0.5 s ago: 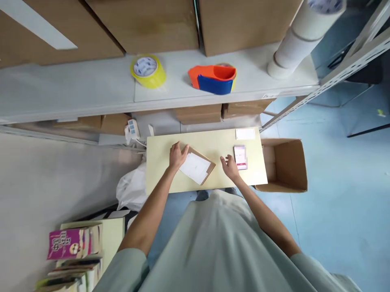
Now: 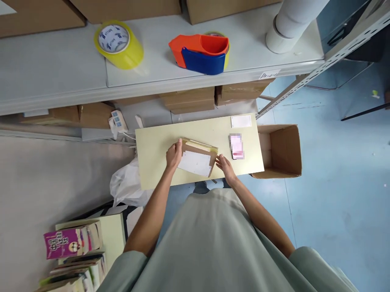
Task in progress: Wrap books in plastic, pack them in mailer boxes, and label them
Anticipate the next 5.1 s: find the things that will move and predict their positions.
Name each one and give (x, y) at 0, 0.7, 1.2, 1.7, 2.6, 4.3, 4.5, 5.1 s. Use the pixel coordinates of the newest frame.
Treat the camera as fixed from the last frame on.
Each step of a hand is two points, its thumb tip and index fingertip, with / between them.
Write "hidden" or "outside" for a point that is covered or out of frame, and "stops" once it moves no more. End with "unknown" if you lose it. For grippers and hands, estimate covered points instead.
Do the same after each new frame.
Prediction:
small cardboard mailer box: (198, 158) (206, 161) (206, 165) (201, 153) (200, 152) stops
white adhesive label: (241, 122) (241, 122) (241, 122) (241, 122) (241, 122) (239, 115) (229, 119) (223, 122)
left hand: (180, 139)/(181, 151) (194, 160)/(191, 166) (190, 163)/(193, 165) (185, 156)/(185, 156) (200, 150)/(197, 141) (237, 113)/(234, 117) (227, 111)/(223, 118) (216, 118)/(215, 121)
right hand: (220, 154)/(214, 153) (222, 153)/(220, 159) (218, 162)/(221, 167) (212, 156)/(218, 162) (233, 146)/(234, 144) (242, 118)/(237, 118) (232, 122)/(229, 120) (232, 118)/(230, 117)

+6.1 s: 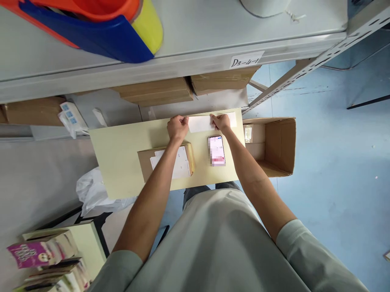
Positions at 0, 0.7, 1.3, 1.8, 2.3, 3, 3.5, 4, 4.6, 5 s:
white adhesive label: (200, 123) (184, 159) (227, 195) (236, 231) (242, 247) (239, 264) (244, 256) (233, 244) (141, 264) (49, 259)
white label backing paper: hidden hidden hidden hidden hidden hidden hidden (234, 279) (114, 288) outside
left hand: (185, 117)/(185, 122) (168, 156)/(171, 156) (209, 196)/(214, 196) (202, 235)/(206, 226) (206, 242)/(206, 241) (227, 244)/(225, 241) (234, 237)/(234, 237) (206, 224)/(206, 224) (145, 230)/(149, 225) (59, 219)/(70, 214)
right hand: (211, 114)/(213, 124) (202, 117)/(207, 132) (242, 182)/(243, 166) (260, 199)/(259, 176) (266, 210)/(264, 182) (240, 231)/(234, 221) (239, 231)/(236, 233) (242, 218)/(240, 216) (167, 247)/(182, 235) (97, 249)/(125, 235)

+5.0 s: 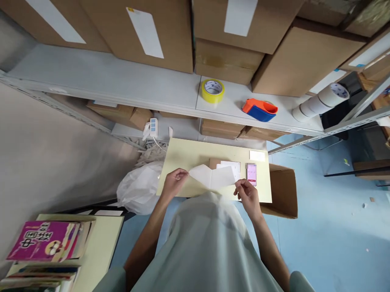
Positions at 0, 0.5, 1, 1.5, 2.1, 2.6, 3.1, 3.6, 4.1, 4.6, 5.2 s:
white adhesive label: (223, 177) (202, 173) (203, 172) (218, 178) (234, 174) (236, 176) (235, 183) (229, 184) (230, 176) (226, 171) (226, 170)
white label backing paper: (200, 174) (119, 152) (109, 163) hidden hidden hidden hidden hidden hidden hidden hidden
left hand: (189, 174)/(187, 175) (116, 155)/(115, 155) (175, 159)/(174, 154) (220, 176)/(213, 175) (229, 175)/(223, 177) (234, 178)/(226, 176) (233, 183)/(228, 178) (224, 182)/(218, 176) (223, 174)/(218, 176) (217, 168)/(216, 169) (216, 168)/(215, 167)
right hand: (237, 182)/(235, 187) (206, 177)/(209, 183) (210, 176)/(211, 181) (219, 183)/(217, 185) (237, 186)/(236, 186) (233, 195)/(231, 190) (248, 178)/(245, 179) (242, 189)/(241, 192) (243, 177)/(242, 182) (236, 170)/(236, 174) (236, 171)/(235, 173)

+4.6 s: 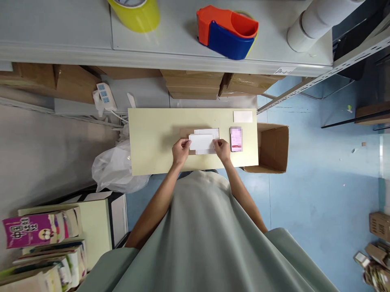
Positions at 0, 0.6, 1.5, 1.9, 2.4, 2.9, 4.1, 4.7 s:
small cardboard mailer box: (200, 141) (200, 141) (200, 141) (200, 141) (200, 141) (200, 141) (200, 141) (240, 183)
left hand: (190, 140)/(190, 141) (190, 140)/(188, 139) (190, 140)/(188, 140) (190, 140)/(187, 140) (190, 140)/(187, 140) (190, 149)/(186, 146) (197, 152)/(190, 154) (226, 195)/(224, 191)
right hand: (214, 139)/(214, 144) (214, 140)/(214, 143) (199, 147)/(202, 147) (195, 139)/(199, 145) (191, 139)/(199, 146) (190, 141)/(195, 146) (215, 139)/(218, 140) (257, 192)/(250, 184)

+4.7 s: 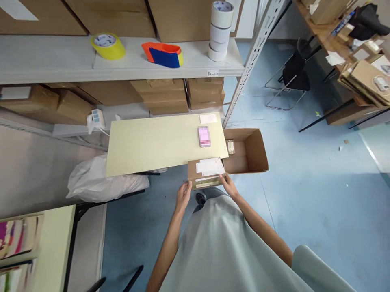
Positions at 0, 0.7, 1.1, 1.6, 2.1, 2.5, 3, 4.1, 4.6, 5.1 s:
small cardboard mailer box: (207, 172) (250, 163) (254, 149) (242, 148) (236, 143) (237, 145) (237, 145) hidden hidden hidden
left hand: (190, 181)/(191, 182) (244, 167)/(239, 165) (253, 147)/(250, 142) (243, 147)/(242, 142) (238, 145)/(237, 140) (241, 158)/(239, 154) (239, 145)/(238, 142) (36, 262)/(56, 244) outside outside
right hand: (220, 174)/(218, 172) (261, 162)/(258, 166) (262, 155)/(257, 158) (246, 154)/(243, 154) (238, 147)/(235, 148) (245, 149)/(242, 149) (245, 137)/(240, 139) (24, 231)/(47, 225) outside/(3, 235) outside

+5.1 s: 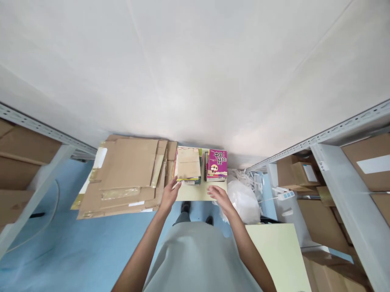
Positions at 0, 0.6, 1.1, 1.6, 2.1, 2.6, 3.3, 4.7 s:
thin tan paperback book: (188, 163) (188, 170) (194, 191) (254, 221) outside outside outside outside
left hand: (182, 180)/(179, 176) (181, 175)/(181, 172) (186, 186)/(189, 189) (260, 224)/(256, 219) outside outside outside outside
right hand: (210, 187)/(207, 187) (196, 175)/(196, 173) (200, 196)/(202, 196) (260, 240)/(255, 235) outside outside outside outside

